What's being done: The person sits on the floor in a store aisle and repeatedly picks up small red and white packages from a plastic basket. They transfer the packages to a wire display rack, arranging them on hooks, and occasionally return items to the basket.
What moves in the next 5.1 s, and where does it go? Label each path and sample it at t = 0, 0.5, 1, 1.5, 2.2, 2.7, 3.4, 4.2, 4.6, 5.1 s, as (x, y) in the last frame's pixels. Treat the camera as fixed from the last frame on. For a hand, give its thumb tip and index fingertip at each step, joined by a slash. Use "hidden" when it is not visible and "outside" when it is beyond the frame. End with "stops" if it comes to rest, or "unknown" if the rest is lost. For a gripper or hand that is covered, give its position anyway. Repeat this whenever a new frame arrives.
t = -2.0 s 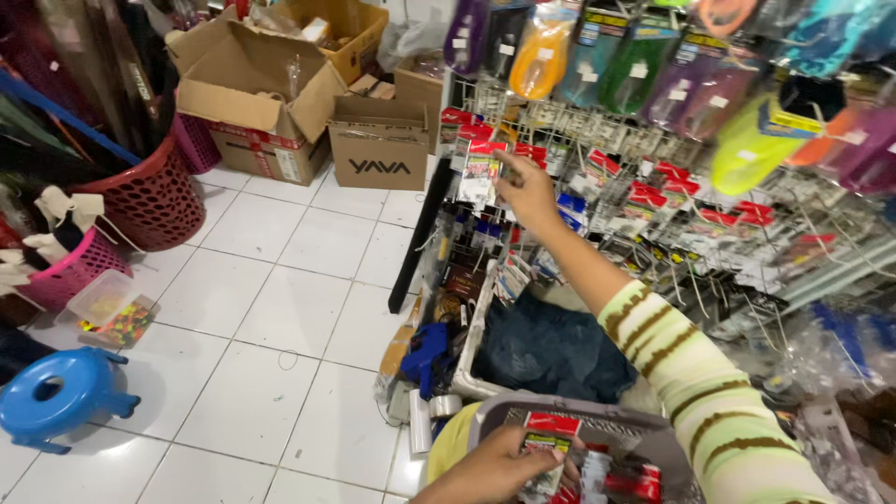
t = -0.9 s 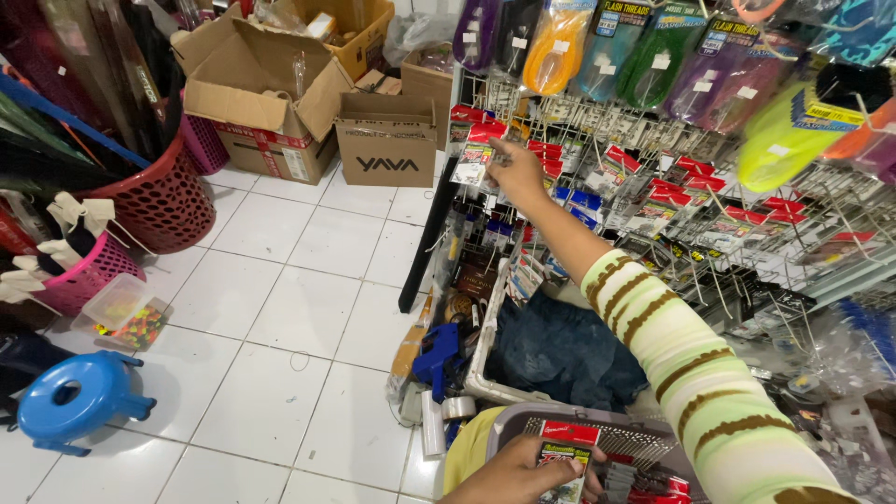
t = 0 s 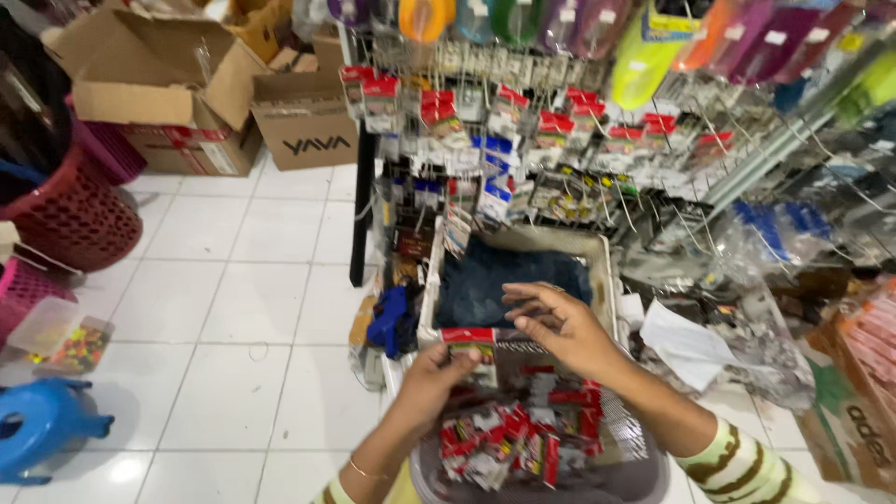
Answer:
red and white fishing tackle packet: (470, 357) (481, 357) (488, 363) (519, 285) (388, 113) stops
left hand: (478, 352)/(481, 347) (468, 351)/(457, 339) (482, 353)/(474, 343) (482, 350)/(508, 344) (493, 376)/(512, 370) (482, 369)/(500, 362) (479, 365)/(497, 359) (485, 356)/(497, 342) (506, 372)/(512, 353) (513, 376)/(516, 346)
right hand: (519, 321)/(505, 289) (518, 394)/(508, 336) (517, 380)/(506, 344) (546, 305)/(545, 264) (403, 123)/(394, 93) (388, 120)/(382, 93) (392, 197)/(383, 176) (567, 394)/(567, 373) (574, 431)/(558, 389) (580, 407)/(564, 389)

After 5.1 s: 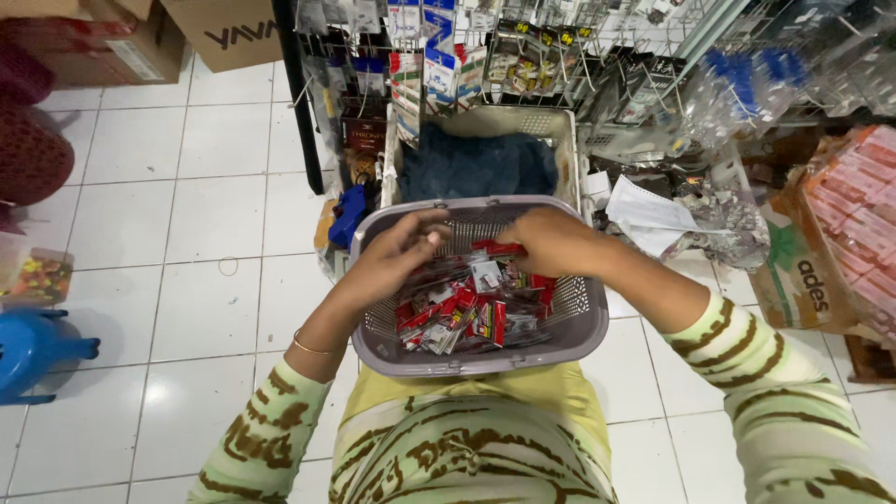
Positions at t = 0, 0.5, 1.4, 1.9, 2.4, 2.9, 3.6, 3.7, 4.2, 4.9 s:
bunch of red and white packets: (497, 253) (447, 261) (459, 228) (456, 225) (449, 248) (416, 218) (427, 230) (426, 230) (417, 228) (428, 229)
red and white fishing tackle packet: hidden hidden hidden hidden hidden (452, 237) (545, 151) (550, 148) (571, 123) (619, 6)
left hand: (438, 237)/(447, 211) (457, 295)/(480, 264) (470, 264)/(455, 212) (445, 235)/(438, 204) (460, 258)/(476, 252) (440, 220)/(445, 226) (437, 232)/(454, 215) (437, 230)/(454, 217) (427, 228)/(414, 215) (435, 220)/(444, 215)
right hand: (516, 266)/(502, 252) (467, 257)/(447, 246) (489, 180)/(478, 177) (454, 230)/(453, 167) (446, 247)/(444, 190) (452, 240)/(458, 209) (576, 149)/(607, 91) (581, 148)/(611, 92) (603, 122)/(612, 81) outside

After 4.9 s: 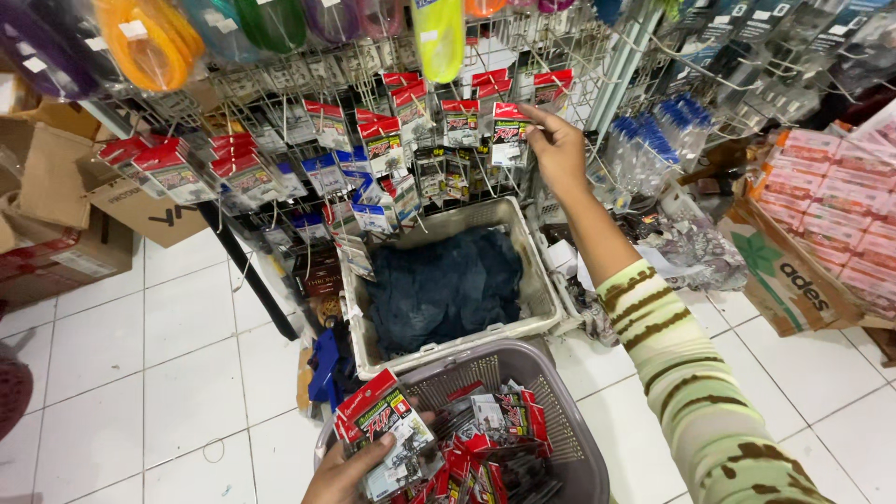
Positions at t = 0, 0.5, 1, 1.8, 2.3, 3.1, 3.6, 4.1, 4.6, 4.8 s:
bunch of red and white packets: (388, 435) (388, 436) (387, 440) (368, 429) (380, 464) (381, 460) (381, 452) (377, 448) (384, 435) (383, 434)
red and white fishing tackle packet: (512, 134) (506, 135) (504, 133) (499, 113) stops
red and white fishing tackle packet: hidden hidden hidden (390, 402) (403, 407) (485, 170) (469, 132) (459, 125) stops
left hand: (392, 429)/(404, 404) (394, 429)/(402, 401) (394, 436)/(398, 403) (402, 416)/(385, 392) (405, 456)/(401, 426) (401, 446)/(409, 427) (401, 436)/(411, 420) (397, 432)/(400, 416) (408, 420)/(400, 406) (396, 416)/(397, 402)
right hand: (528, 127)/(521, 103) (525, 135)/(521, 102) (522, 135)/(516, 104) (421, 419)/(405, 374) (424, 425)/(401, 372) (501, 187)/(499, 135) (484, 145)/(479, 101) (455, 227)/(445, 191) (409, 481)/(392, 398) (410, 472)/(388, 405)

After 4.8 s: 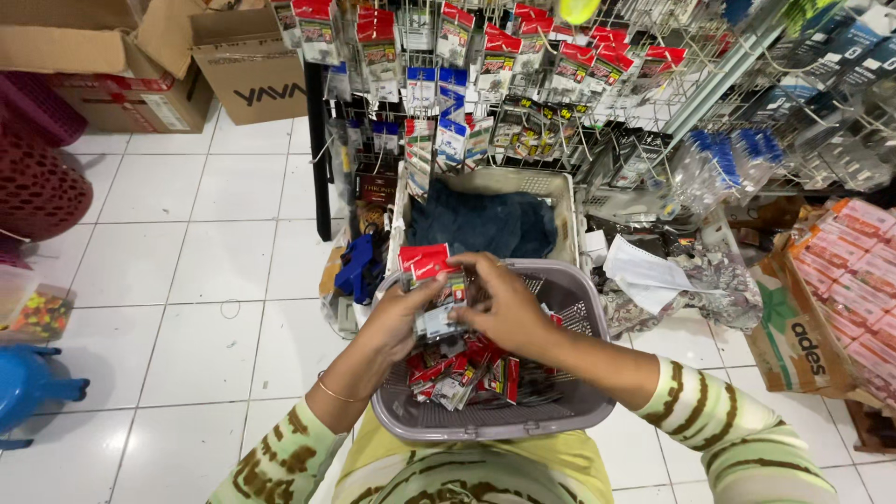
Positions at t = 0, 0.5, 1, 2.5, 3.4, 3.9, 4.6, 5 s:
bunch of red and white packets: (431, 290) (432, 289) (429, 284) (424, 283) (420, 286) (419, 291) stops
red and white fishing tackle packet: hidden (496, 243) (627, 139) (659, 77) stops
red and white fishing tackle packet: hidden hidden hidden hidden (458, 284) (550, 217) (641, 133) (620, 92)
left hand: (450, 276)/(448, 272) (455, 290)/(453, 265) (445, 280)/(448, 262) (439, 284)/(425, 270) (460, 289)/(451, 275) (433, 283)/(449, 270) (432, 278)/(447, 270) (428, 279)/(441, 273)
right hand: (452, 316)/(451, 259) (506, 267)/(512, 216) (632, 160)/(671, 107) (594, 107)/(615, 61) (480, 304)/(471, 266) (571, 246)/(577, 202) (650, 144)/(656, 118) (629, 97)/(635, 65)

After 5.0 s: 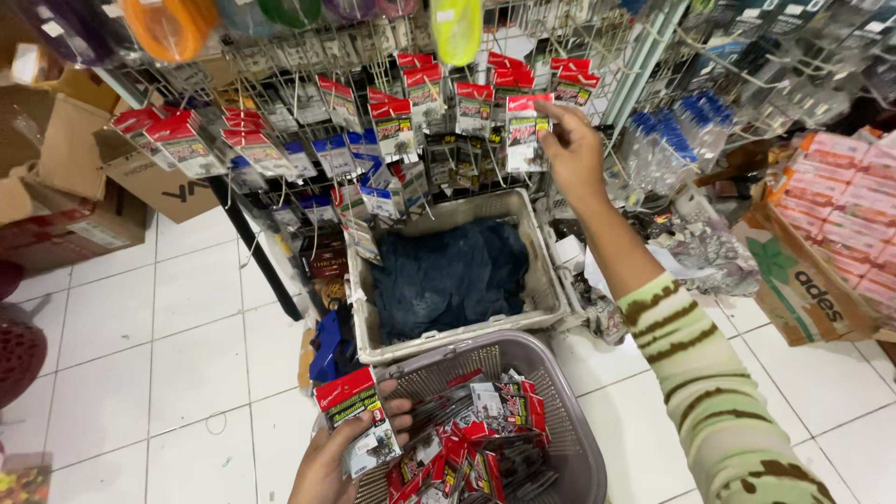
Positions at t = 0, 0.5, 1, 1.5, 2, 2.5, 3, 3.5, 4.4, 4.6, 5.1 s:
bunch of red and white packets: (358, 421) (359, 421) (367, 415) (366, 426) (374, 422) (356, 428) (358, 416) (358, 410) (359, 412) (359, 413) (369, 407)
red and white fishing tackle packet: (528, 133) (518, 123) (506, 103) (506, 103) (506, 103) (506, 103) (506, 103) hidden hidden hidden hidden
red and white fishing tackle packet: hidden hidden hidden (389, 423) (416, 407) (482, 330) (541, 183) (521, 124) (512, 104) (511, 87) (511, 87)
left hand: (371, 410)/(390, 385) (372, 407)/(392, 385) (381, 412)/(392, 376) (413, 423)/(395, 398) (376, 414)/(389, 397) (364, 423)/(389, 383) (365, 406)/(388, 373) (365, 393)/(386, 369) (367, 399)/(388, 373) (368, 400)/(389, 373) (390, 401)/(397, 383)
right hand: (541, 134)/(535, 100) (529, 125)/(525, 92) (499, 190)/(500, 151) (407, 463)/(389, 369) (429, 421)/(409, 360) (505, 350)/(514, 284) (560, 193)/(566, 153) (539, 130)/(538, 97) (529, 111)/(527, 78) (517, 127)/(515, 79) (442, 358)/(425, 310)

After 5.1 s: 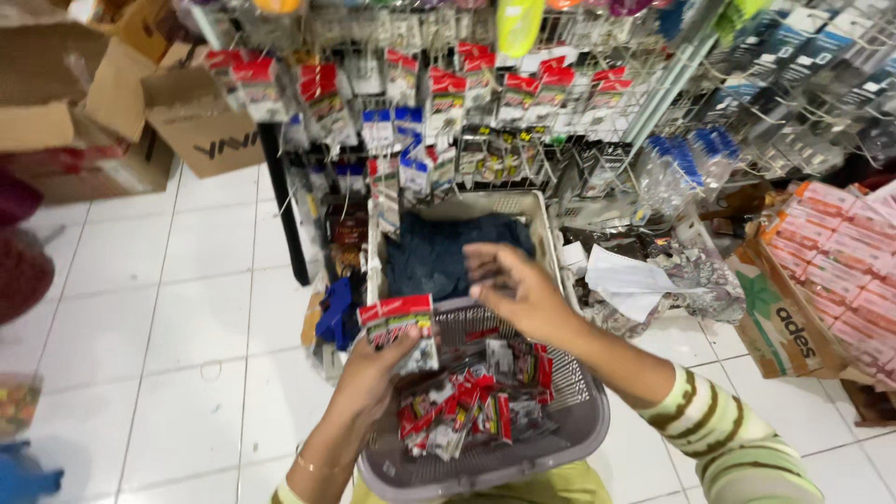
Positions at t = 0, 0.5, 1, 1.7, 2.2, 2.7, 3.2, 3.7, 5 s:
bunch of red and white packets: (400, 333) (393, 352) hidden hidden hidden hidden hidden hidden hidden
red and white fishing tackle packet: hidden (417, 350) (488, 288) (542, 123) (533, 104) (538, 98) (524, 105) (518, 99) (518, 99)
red and white fishing tackle packet: hidden hidden (401, 348) (394, 338) (395, 340) (396, 341) (396, 341) (397, 327) (568, 204)
left hand: (421, 328)/(425, 319) (417, 321)/(420, 328) (395, 329)/(427, 323) (389, 316)/(422, 314) (391, 314)/(423, 314) (392, 317)/(425, 316) (392, 317)/(426, 317) (384, 308)/(419, 294) (399, 329)/(437, 317)
right hand: (475, 294)/(466, 251) (445, 351)/(445, 288) (516, 297)/(518, 256) (556, 136)/(562, 103) (545, 116)/(548, 89) (549, 110)/(554, 82) (536, 126)/(538, 90) (473, 259)/(456, 230) (582, 254)/(610, 180)

